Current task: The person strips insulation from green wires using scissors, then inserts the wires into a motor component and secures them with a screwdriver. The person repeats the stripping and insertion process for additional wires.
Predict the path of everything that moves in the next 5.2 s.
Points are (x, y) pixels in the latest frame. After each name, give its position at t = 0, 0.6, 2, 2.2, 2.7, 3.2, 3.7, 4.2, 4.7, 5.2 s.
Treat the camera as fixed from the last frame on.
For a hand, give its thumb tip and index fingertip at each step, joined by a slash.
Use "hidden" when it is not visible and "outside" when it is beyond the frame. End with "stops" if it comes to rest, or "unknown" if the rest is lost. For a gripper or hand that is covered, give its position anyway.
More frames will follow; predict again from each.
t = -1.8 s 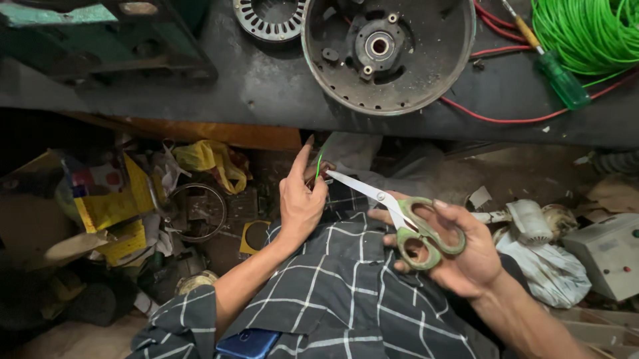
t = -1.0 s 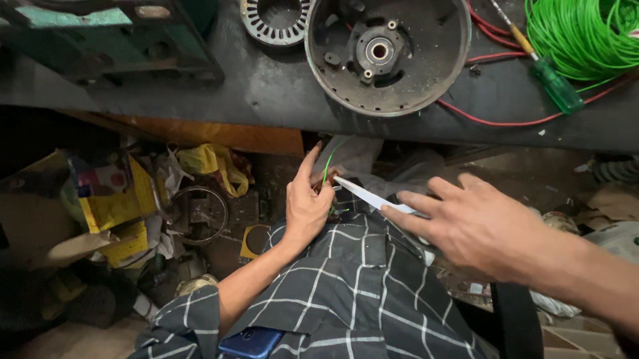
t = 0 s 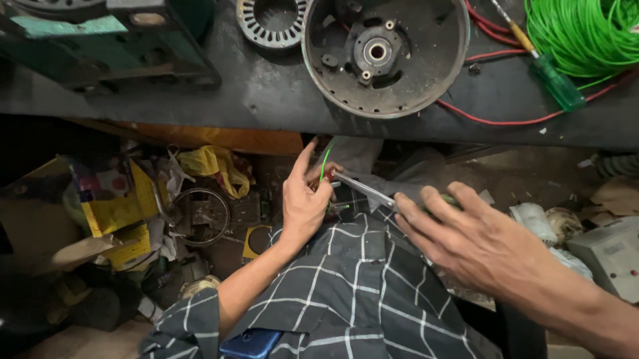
green-handled scissors: (389, 202) (545, 194) (475, 115) stops
red switch plate with green wires: (323, 183) (329, 205) (285, 180) (294, 173) (334, 155) (353, 141) (372, 125) (385, 114) (396, 118) (401, 119)
left hand: (325, 179)/(314, 142) (331, 184)/(307, 143) (276, 154)/(264, 127) (281, 147)/(268, 120) (312, 142)/(306, 120) (333, 136)/(328, 117) (348, 126)/(353, 116) (368, 150)/(373, 139) (383, 159)/(386, 146) (387, 157)/(388, 145)
right hand: (440, 244)/(401, 207) (539, 242)/(538, 194) (332, 165)/(332, 147) (312, 184)/(311, 161) (351, 143)/(349, 130) (348, 157)/(369, 118) (367, 136)/(383, 96) (386, 125)/(393, 86) (395, 127)/(404, 88) (401, 129)/(409, 89)

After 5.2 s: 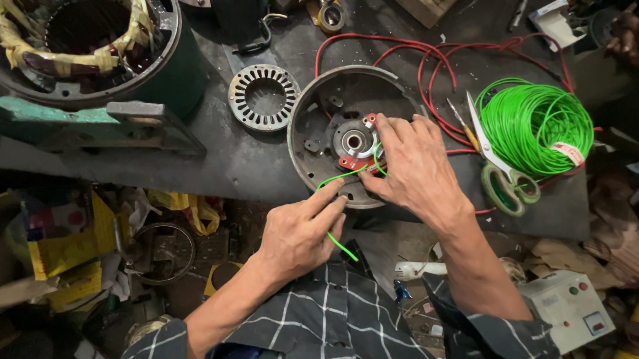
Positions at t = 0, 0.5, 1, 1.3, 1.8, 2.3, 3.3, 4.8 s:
red switch plate with green wires: (365, 159) (373, 163) (380, 169) (379, 171) (380, 174) (378, 175) (372, 168) (321, 155)
left hand: (338, 219)/(342, 199) (349, 221)/(349, 194) (354, 226)/(349, 210) (353, 230)/(348, 215) (350, 233)/(349, 213) (347, 235)/(346, 216) (348, 226)/(344, 208) (290, 211)/(285, 195)
right hand: (363, 175)/(379, 113) (370, 179)/(386, 119) (375, 185)/(390, 126) (375, 187)/(389, 128) (377, 190)/(389, 128) (376, 191)/(388, 130) (373, 181)/(375, 132) (363, 163)/(360, 150)

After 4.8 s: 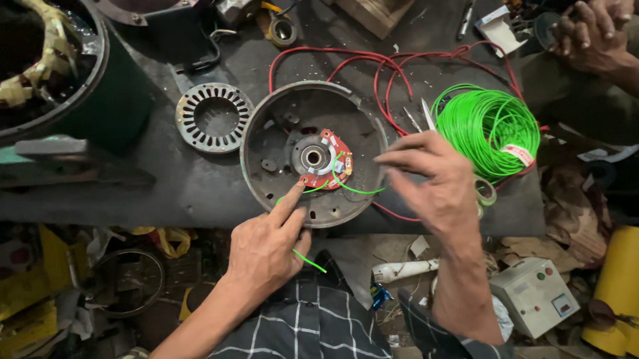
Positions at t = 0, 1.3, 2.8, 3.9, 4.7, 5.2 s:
red switch plate with green wires: (334, 168) (331, 164) (342, 151) (337, 152) (333, 146) (333, 146)
left hand: (304, 235)/(298, 218) (323, 217)/(318, 206) (332, 211)/(326, 190) (333, 204)/(326, 190) (333, 199)/(325, 185) (331, 197)/(323, 183)
right hand: (387, 173)/(384, 158) (330, 171)/(307, 156) (330, 160)/(323, 150) (332, 154)/(319, 141) (330, 151)/(320, 135) (335, 150)/(326, 140)

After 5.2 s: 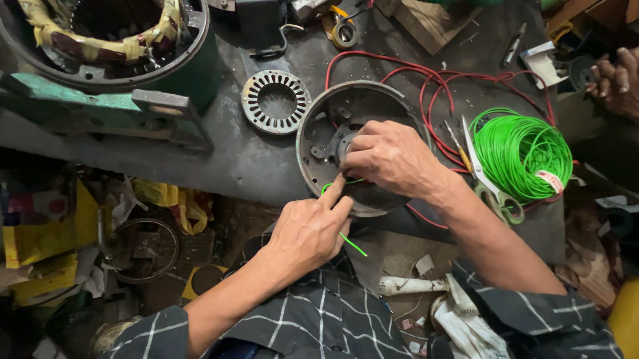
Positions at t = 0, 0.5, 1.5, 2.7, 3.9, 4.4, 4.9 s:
left hand: (346, 223)/(341, 209) (345, 220)/(340, 206) (343, 217)/(340, 206) (337, 229)/(334, 219) stops
right hand: (356, 178)/(349, 167) (360, 176)/(347, 161) (361, 171)/(345, 155) (370, 165)/(370, 158) (366, 175)/(373, 165) (355, 179)/(365, 170) (356, 178)/(369, 170)

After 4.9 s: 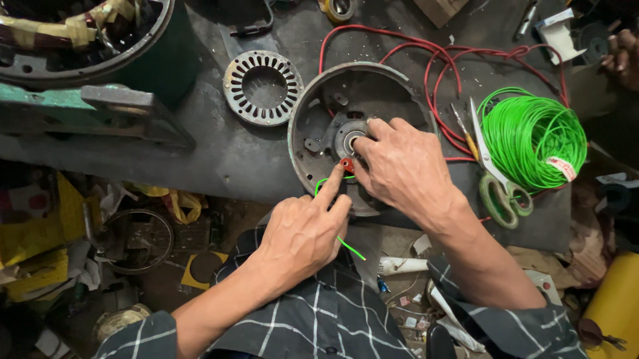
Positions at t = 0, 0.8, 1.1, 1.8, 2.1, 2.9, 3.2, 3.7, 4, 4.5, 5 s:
red switch plate with green wires: (351, 166) (364, 153) (351, 163) (351, 166) (349, 166) (345, 165) (345, 167) (341, 169) (339, 169) stops
left hand: (336, 222)/(332, 210) (337, 217)/(337, 200) (337, 215)/(338, 198) (337, 216)/(336, 199) (337, 215)/(333, 199) (334, 214)/(331, 197) (334, 216)/(330, 200) (326, 217)/(322, 203) (325, 215)/(320, 202) (325, 213)/(319, 199) (322, 213)/(318, 197)
right hand: (352, 163)/(367, 153) (359, 167)/(343, 156) (354, 159)/(328, 130) (352, 163)/(344, 152) (353, 163)/(346, 154) (351, 162)/(340, 154) (347, 168)/(341, 155) (337, 169)/(335, 153) (336, 168)/(335, 155) (333, 166)/(332, 154) (332, 165)/(329, 153)

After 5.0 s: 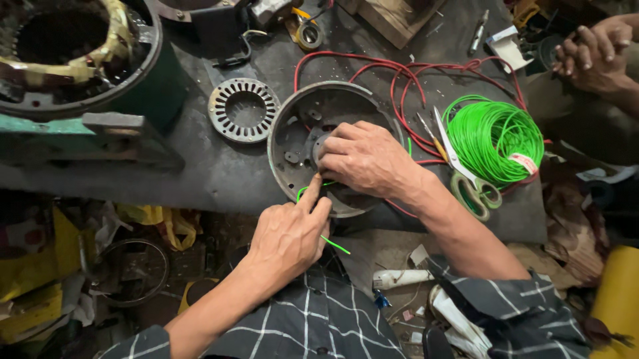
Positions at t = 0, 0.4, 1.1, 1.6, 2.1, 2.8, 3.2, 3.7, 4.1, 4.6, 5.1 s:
red switch plate with green wires: (330, 179) (327, 180) (322, 179) (324, 173) (334, 172) (322, 189) (316, 195) (304, 203) stops
left hand: (323, 225)/(318, 209) (321, 224)/(314, 209) (315, 223)/(310, 207) (312, 222)/(308, 207) (305, 233)/(300, 219) (298, 231)/(296, 196) (281, 213)/(283, 191) (294, 181)/(317, 119) (294, 186)/(311, 122) (293, 181)/(310, 124) (294, 184)/(302, 123)
right hand: (328, 178)/(325, 167) (327, 178)/(324, 166) (320, 178)/(319, 167) (322, 168)/(320, 155) (346, 155)/(348, 139) (328, 176)/(327, 160) (322, 183)/(319, 168) (320, 191)/(320, 180) (312, 192)/(311, 178) stops

